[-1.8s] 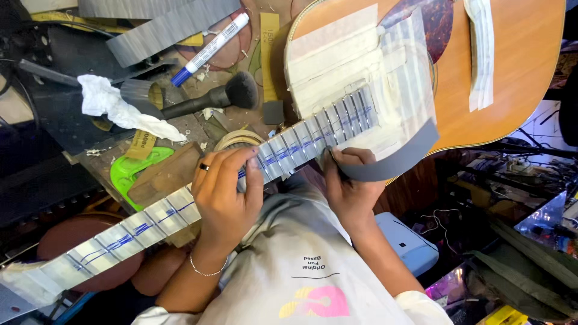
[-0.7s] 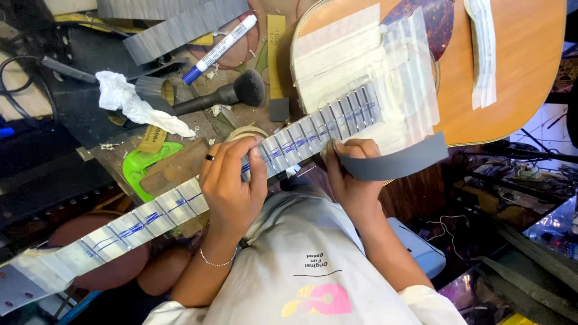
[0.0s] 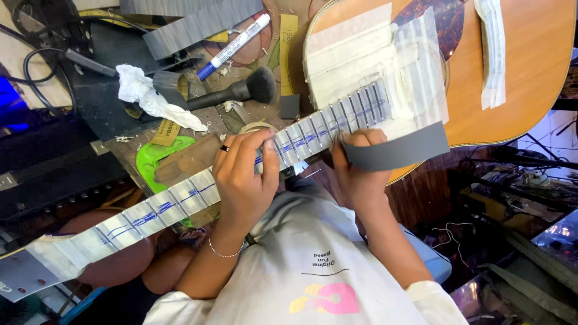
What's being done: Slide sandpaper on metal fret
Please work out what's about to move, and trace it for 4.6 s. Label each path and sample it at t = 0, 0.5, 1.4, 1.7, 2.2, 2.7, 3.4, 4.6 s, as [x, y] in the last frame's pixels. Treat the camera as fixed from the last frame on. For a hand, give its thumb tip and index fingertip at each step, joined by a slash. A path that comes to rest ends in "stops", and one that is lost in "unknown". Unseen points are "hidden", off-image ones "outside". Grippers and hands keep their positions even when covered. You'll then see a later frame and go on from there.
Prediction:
grey sandpaper strip with yellow backing: [397, 153] [397, 129] [390, 73] [386, 101] [384, 94] [402, 146] [389, 113] [394, 135]
right hand: [335, 136]/[345, 137] [333, 128]/[341, 132] [329, 117]/[343, 122] [332, 119]/[342, 123] [333, 119]/[341, 124] [336, 137]/[348, 138] [334, 125]/[343, 129] [339, 134]/[349, 141]

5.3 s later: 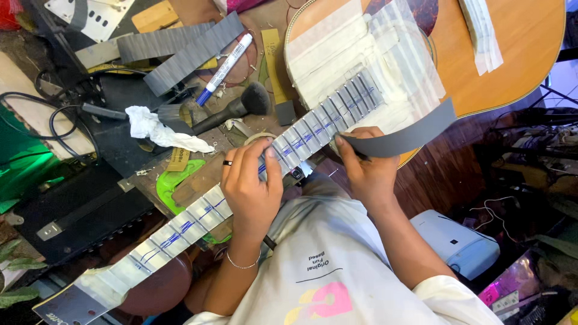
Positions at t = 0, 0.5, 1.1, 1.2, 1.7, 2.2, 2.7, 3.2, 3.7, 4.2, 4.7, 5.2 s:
grey sandpaper strip with yellow backing: [405, 140] [390, 94] [378, 97] [368, 73] [389, 116] [391, 114] [376, 92] [359, 75] [385, 116] [391, 121] [365, 56] [385, 117]
right hand: [338, 139]/[343, 140] [328, 121]/[340, 113] [323, 119]/[338, 122] [321, 114]/[335, 118] [331, 132]/[342, 133] [325, 125]/[345, 146] [319, 115]/[336, 127] [321, 113]/[335, 118] [331, 130]/[343, 131] [329, 125]/[340, 121] [323, 112]/[330, 106] [334, 130]/[343, 129]

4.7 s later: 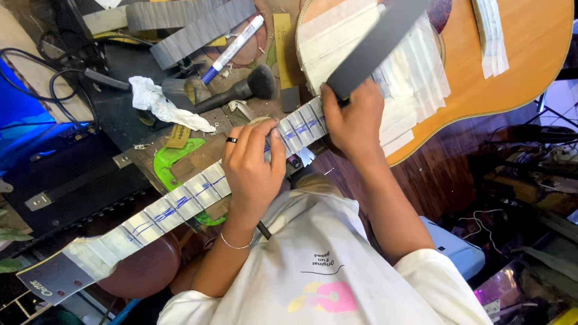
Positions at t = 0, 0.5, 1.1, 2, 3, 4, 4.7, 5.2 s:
grey sandpaper strip with yellow backing: [377, 45] [392, 108] [381, 54] [442, 152] [449, 187] [410, 135] [394, 125] [395, 120]
left hand: [274, 130]/[279, 126] [275, 130]/[280, 124] [276, 129]/[280, 125] [297, 147]/[298, 138] [398, 211]/[378, 190] [275, 150]/[263, 140] [268, 144]/[262, 139] [281, 136]/[278, 128]
right hand: [330, 99]/[338, 93] [340, 118]/[349, 117] [329, 101]/[344, 102] [383, 163]/[388, 163] [399, 206]/[395, 195] [346, 123]/[351, 122] [340, 113]/[343, 111] [338, 119]/[344, 117]

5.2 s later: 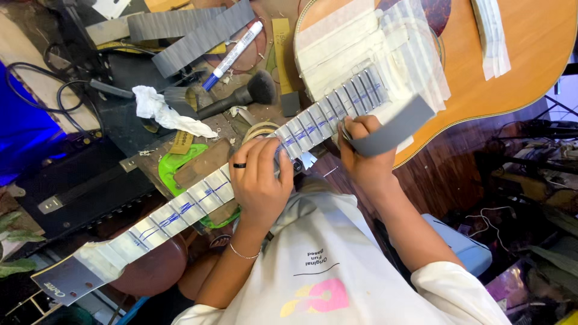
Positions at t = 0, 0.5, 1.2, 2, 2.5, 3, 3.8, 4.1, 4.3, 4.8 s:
grey sandpaper strip with yellow backing: [395, 129] [349, 101] [379, 133] [392, 143] [384, 164] [368, 109] [360, 98] [369, 140] [325, 111] [357, 97]
left hand: [281, 149]/[279, 140] [288, 148]/[286, 140] [287, 148]/[284, 138] [286, 148]/[284, 141] [284, 150]/[284, 142] [289, 152]/[288, 145] stops
right hand: [338, 127]/[343, 126] [329, 116]/[337, 109] [333, 134]/[344, 128] [341, 134]/[348, 130] [344, 133]/[347, 130] [329, 117]/[342, 120] [325, 117]/[340, 121] [337, 141]/[344, 130] [331, 115]/[333, 114] [335, 120]/[339, 124]

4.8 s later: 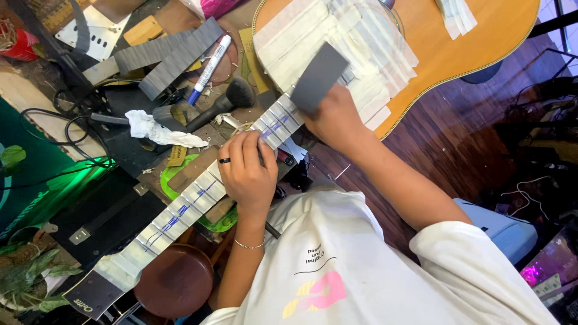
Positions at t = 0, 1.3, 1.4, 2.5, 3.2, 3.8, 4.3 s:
grey sandpaper strip with yellow backing: [319, 78] [359, 100] [365, 119] [324, 59] [347, 79] [414, 126] [422, 136]
left hand: [258, 137]/[258, 132] [256, 137]/[256, 133] [256, 139]/[256, 134] [253, 137]/[254, 130] [256, 139]/[257, 132] [259, 146]/[257, 139] [370, 163]/[353, 149]
right hand: [304, 103]/[309, 106] [311, 110]/[317, 106] [318, 117]/[322, 117] [294, 92]/[304, 93] [303, 103]/[313, 103] [353, 128]/[355, 136] [373, 154]/[370, 156]

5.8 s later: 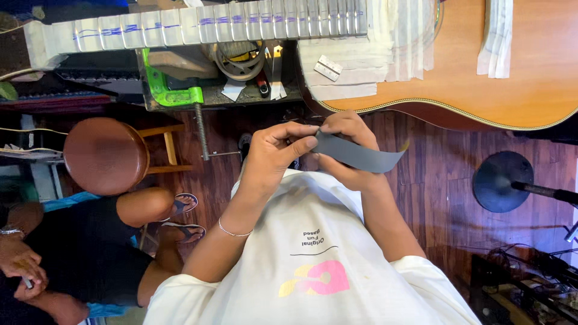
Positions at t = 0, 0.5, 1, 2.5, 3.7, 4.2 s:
grey sandpaper strip with yellow backing: [361, 157] [363, 171] [356, 221] [388, 175] [355, 115] [354, 108]
left hand: [317, 141]/[317, 129] [314, 149]/[312, 136] [321, 160]/[322, 153] [320, 160]/[319, 140] [273, 107]/[275, 93] [273, 106]/[264, 72]
right hand: [315, 151]/[322, 128] [313, 153]/[324, 136] [322, 165]/[332, 158] [328, 145]/[328, 151] [287, 102]/[287, 100] [280, 94]/[281, 93]

